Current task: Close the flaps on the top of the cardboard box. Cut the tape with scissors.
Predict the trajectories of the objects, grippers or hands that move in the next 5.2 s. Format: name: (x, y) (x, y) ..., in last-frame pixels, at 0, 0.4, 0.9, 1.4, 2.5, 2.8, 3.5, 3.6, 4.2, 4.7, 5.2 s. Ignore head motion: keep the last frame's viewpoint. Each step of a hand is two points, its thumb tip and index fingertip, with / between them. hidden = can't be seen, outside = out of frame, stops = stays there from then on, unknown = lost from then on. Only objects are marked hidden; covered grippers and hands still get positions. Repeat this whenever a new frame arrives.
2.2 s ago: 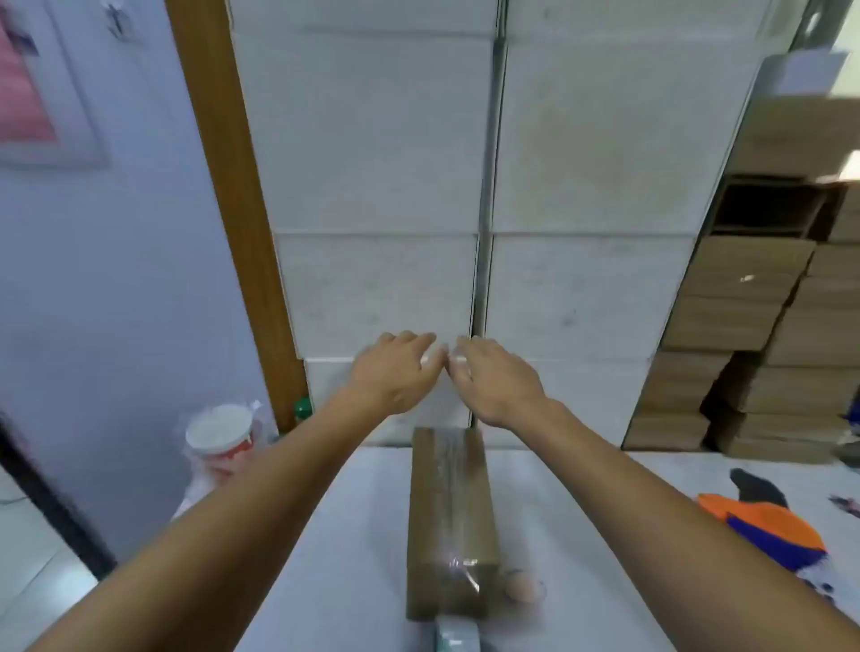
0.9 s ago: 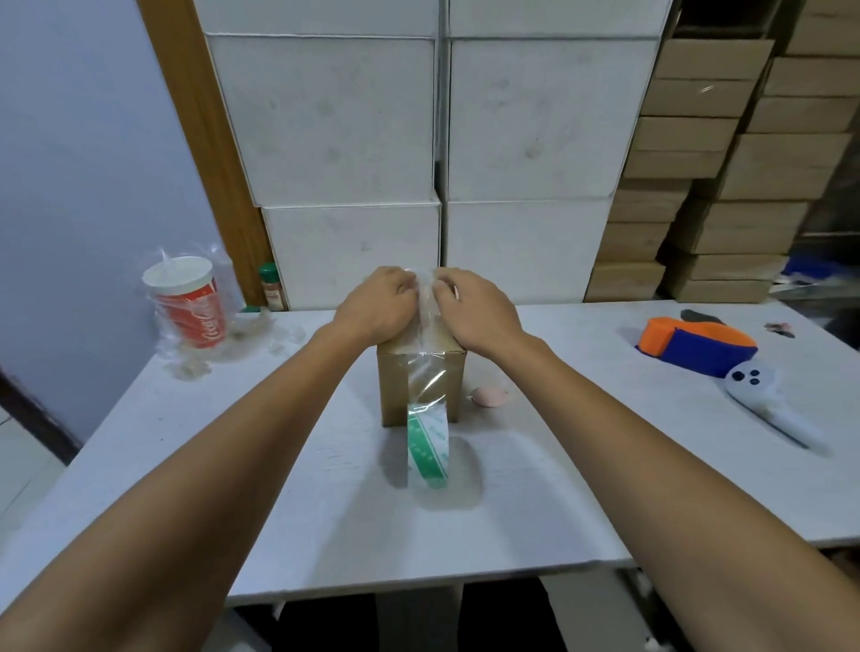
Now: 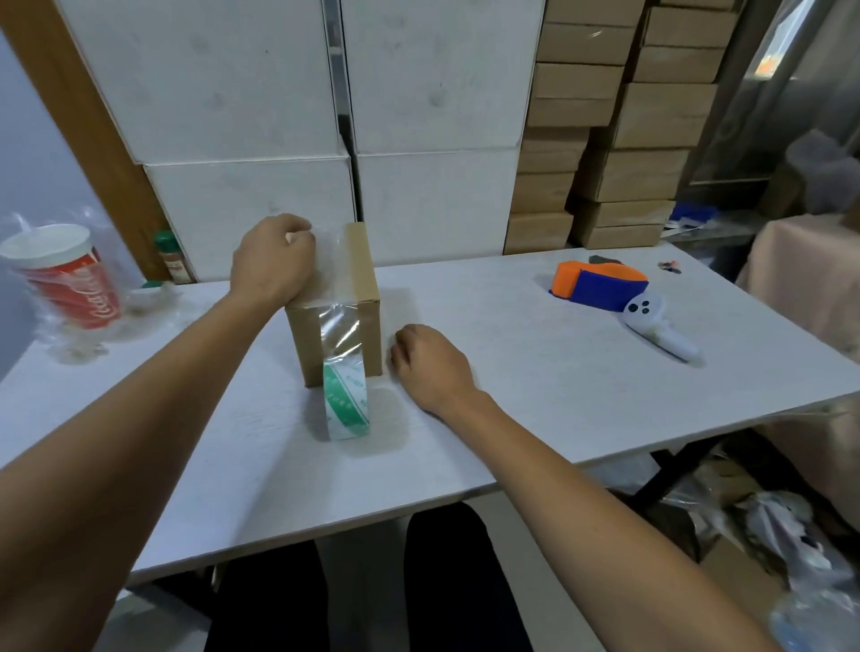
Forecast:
clear tape roll with green and white core: (347, 399) (347, 399) (347, 399) (356, 400) (359, 395) (358, 395) (355, 395) (355, 395) (351, 393) (314, 399) (257, 432)
small pink oval cutter: hidden hidden (421, 341) (398, 307) (351, 315) (339, 315) (331, 322) (331, 322) (345, 325) (386, 354) (403, 365)
left hand: (301, 238)/(311, 228) (252, 296)/(266, 294) (335, 341)/(334, 343) (340, 343)/(333, 349) (326, 327)/(350, 332) (329, 330)/(351, 331) (325, 332)/(348, 334) (325, 332)/(349, 335) (325, 334)/(346, 334) (293, 359)/(287, 346) (219, 427)/(219, 411)
right hand: (403, 344)/(412, 362) (397, 346)/(408, 356) (401, 331)/(414, 338) (384, 303)/(374, 298) (344, 314)/(341, 317) (334, 320)/(338, 316) (329, 323)/(330, 327) (329, 323)/(332, 328) (349, 326)/(347, 325) (388, 355)/(393, 360) (401, 367)/(399, 372)

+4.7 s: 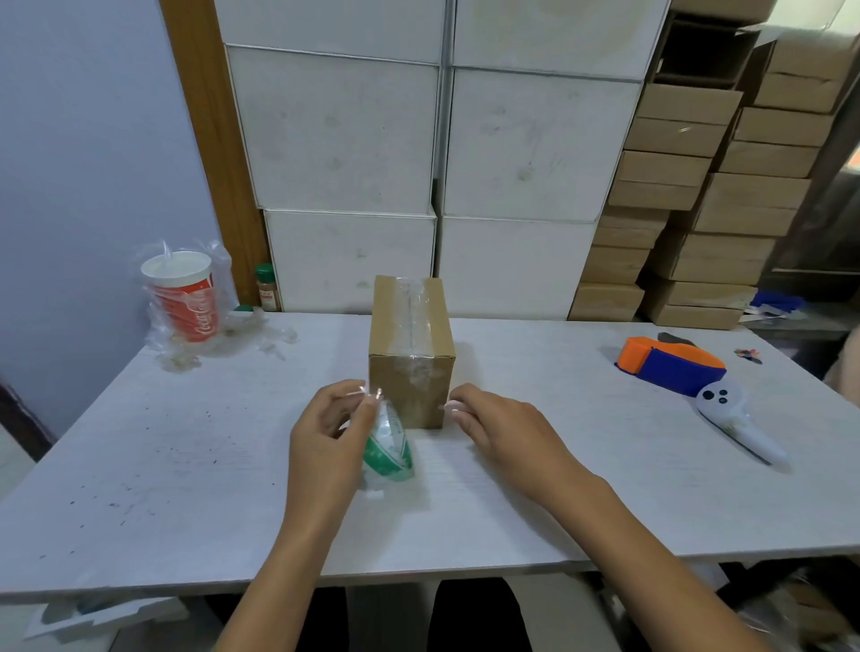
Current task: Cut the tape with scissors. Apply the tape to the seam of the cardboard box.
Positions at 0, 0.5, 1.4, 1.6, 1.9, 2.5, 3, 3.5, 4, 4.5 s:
clear tape roll with green and white core: (387, 444) (339, 470) stops
small pink oval cutter: (454, 407) (467, 420) (478, 428) stops
left hand: (369, 400)/(366, 387) (291, 454)/(295, 438) (266, 464)/(293, 429) (293, 411)/(309, 384) (398, 367)/(402, 331) (404, 361)/(410, 343) (406, 366)/(409, 346) (405, 360)/(408, 357) (406, 363)/(410, 358) (403, 360)/(419, 352)
right hand: (456, 409)/(459, 415) (464, 422)/(461, 426) (484, 397)/(481, 383) (485, 363)/(477, 342) (417, 370)/(419, 335) (422, 363)/(418, 341) (427, 366)/(423, 340) (427, 362)/(422, 344) stops

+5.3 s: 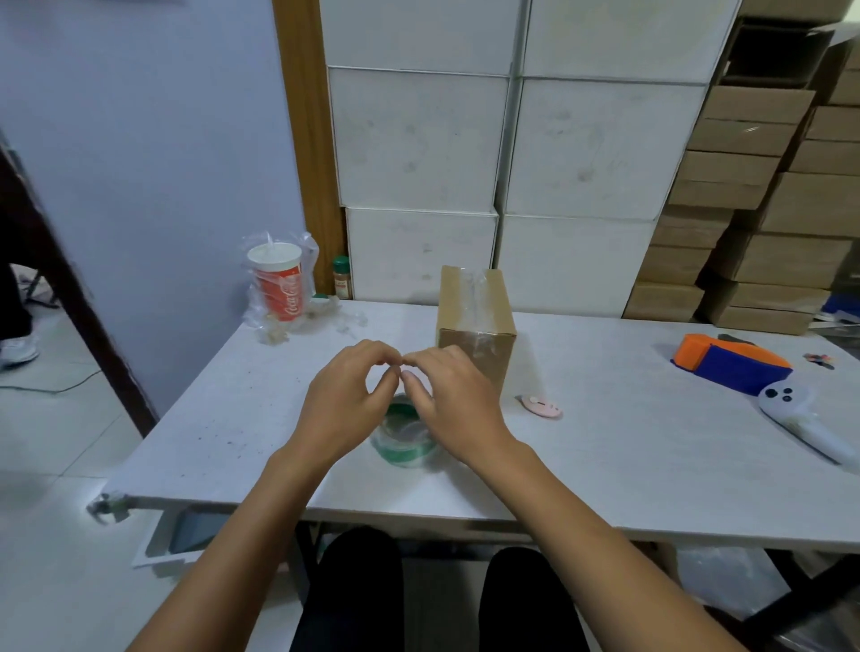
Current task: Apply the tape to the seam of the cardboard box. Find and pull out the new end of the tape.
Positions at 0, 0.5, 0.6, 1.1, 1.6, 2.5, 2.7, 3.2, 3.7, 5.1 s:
clear tape roll with green and white core: (406, 434) (398, 431) (399, 433) (397, 434) (432, 417) (491, 424) (492, 431) (497, 423) (498, 431) (483, 430)
left hand: (391, 367)/(400, 364) (360, 416)/(379, 397) (364, 415)/(381, 406) (363, 411)/(371, 417) (413, 376)/(418, 383) (488, 362)/(492, 348) (491, 393)/(488, 354) (497, 400)/(508, 362) (490, 384)/(499, 378) (478, 382)/(488, 376)
right hand: (407, 371)/(404, 362) (388, 394)/(382, 399) (389, 394)/(384, 402) (383, 391)/(379, 401) (415, 406)/(418, 379) (498, 385)/(489, 386) (504, 377)/(491, 386) (507, 375)/(497, 382) (504, 380)/(498, 383) (495, 379)/(487, 386)

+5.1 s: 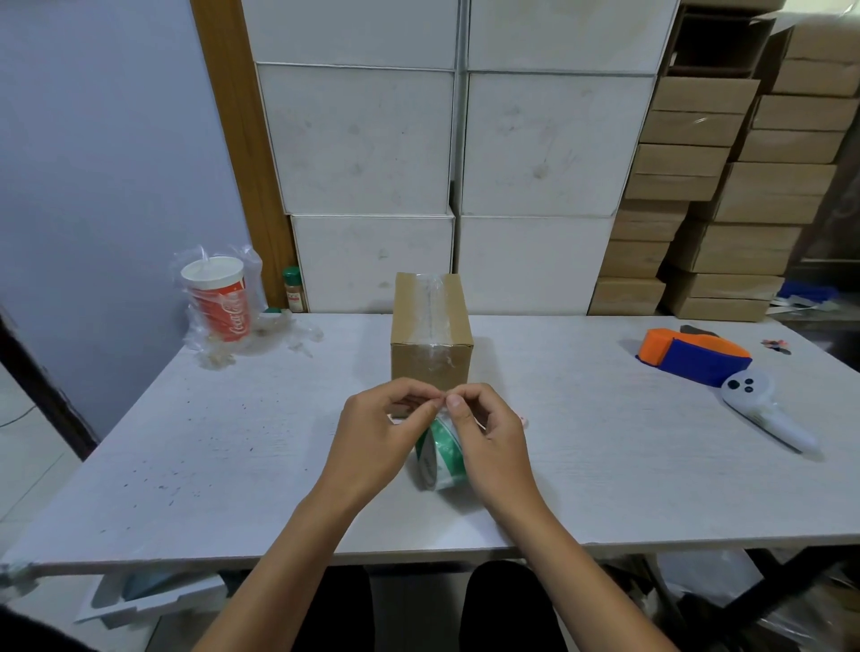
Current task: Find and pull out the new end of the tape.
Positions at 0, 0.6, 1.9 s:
left hand: (434, 401)/(444, 394) (415, 402)/(421, 398) (396, 400)/(410, 384)
right hand: (452, 396)/(443, 404) (424, 433)/(442, 395) (422, 421)/(432, 393)

